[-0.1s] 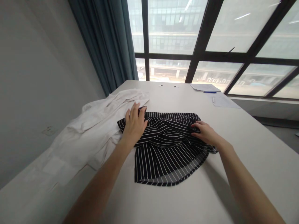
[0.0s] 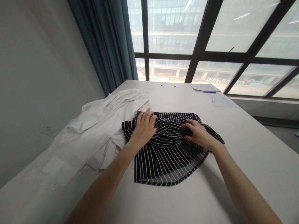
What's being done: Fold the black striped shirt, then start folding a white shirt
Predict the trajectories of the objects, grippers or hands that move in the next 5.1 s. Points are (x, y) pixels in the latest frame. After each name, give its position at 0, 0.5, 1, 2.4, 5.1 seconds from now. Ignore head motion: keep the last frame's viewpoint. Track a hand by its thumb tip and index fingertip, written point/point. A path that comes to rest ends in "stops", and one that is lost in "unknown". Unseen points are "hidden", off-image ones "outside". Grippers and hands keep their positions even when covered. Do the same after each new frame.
black striped shirt: (167, 143) (168, 146) (168, 146) (167, 146) (107, 112)
left hand: (155, 127)/(157, 118) (156, 139)/(156, 139) (152, 120)/(145, 127) (151, 128)/(158, 123) (104, 110)/(96, 106)
right hand: (186, 136)/(182, 127) (183, 143)/(167, 134) (172, 147)/(165, 134) (186, 125)/(178, 122) (169, 132)/(167, 127)

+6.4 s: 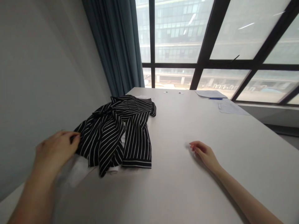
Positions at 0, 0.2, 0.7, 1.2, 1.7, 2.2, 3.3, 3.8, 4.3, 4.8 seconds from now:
right hand: (193, 146)/(190, 145) (192, 147)/(189, 146) (191, 151)/(186, 150) (189, 152)/(182, 147) stops

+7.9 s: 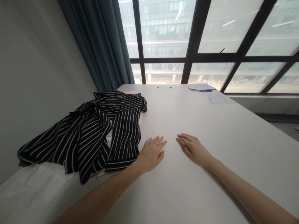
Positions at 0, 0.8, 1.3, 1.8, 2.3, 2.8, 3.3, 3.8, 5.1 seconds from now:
black striped shirt: (98, 128) (98, 128) (98, 128) (98, 128) (99, 129) (97, 130) (100, 130) (104, 131) (126, 141)
left hand: (163, 151)/(167, 142) (163, 151)/(167, 142) (163, 151)/(167, 142) (157, 143)/(161, 135) (107, 119)/(104, 111) (117, 117)/(122, 116) (138, 124)/(140, 124) (147, 139)/(154, 138) (98, 109)/(101, 104)

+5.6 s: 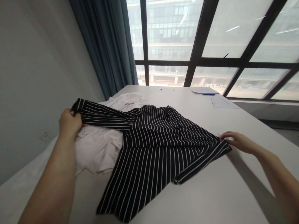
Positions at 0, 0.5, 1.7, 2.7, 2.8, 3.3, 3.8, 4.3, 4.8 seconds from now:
black striped shirt: (152, 146) (153, 147) (162, 154) (165, 155) stops
left hand: (79, 115)/(76, 109) (124, 115)/(124, 108) (172, 125)/(171, 120) (166, 122)/(168, 122) (167, 122)/(168, 122) (170, 127)/(171, 116) (171, 125)/(172, 120) (161, 121)/(162, 118) (162, 119)/(163, 120)

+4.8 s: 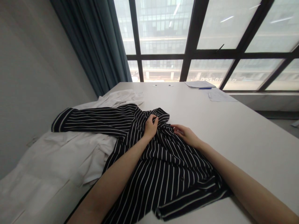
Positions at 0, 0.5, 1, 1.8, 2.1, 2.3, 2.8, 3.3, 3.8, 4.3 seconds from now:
left hand: (157, 118)/(158, 119) (152, 116)/(152, 118) (146, 115)/(147, 116) (161, 126)/(161, 121) (158, 124)/(156, 118) (156, 123)/(154, 118) (156, 122)/(153, 117) (157, 123)/(153, 117) (161, 126)/(157, 121) (164, 124)/(159, 116)
right hand: (175, 132)/(170, 128) (181, 121)/(180, 122) (188, 128)/(188, 131) (217, 122)/(215, 123) (222, 126)/(224, 128) (221, 116)/(221, 119) (240, 126)/(238, 124) (249, 117)/(248, 114) (186, 128)/(183, 121) (185, 119)/(182, 117)

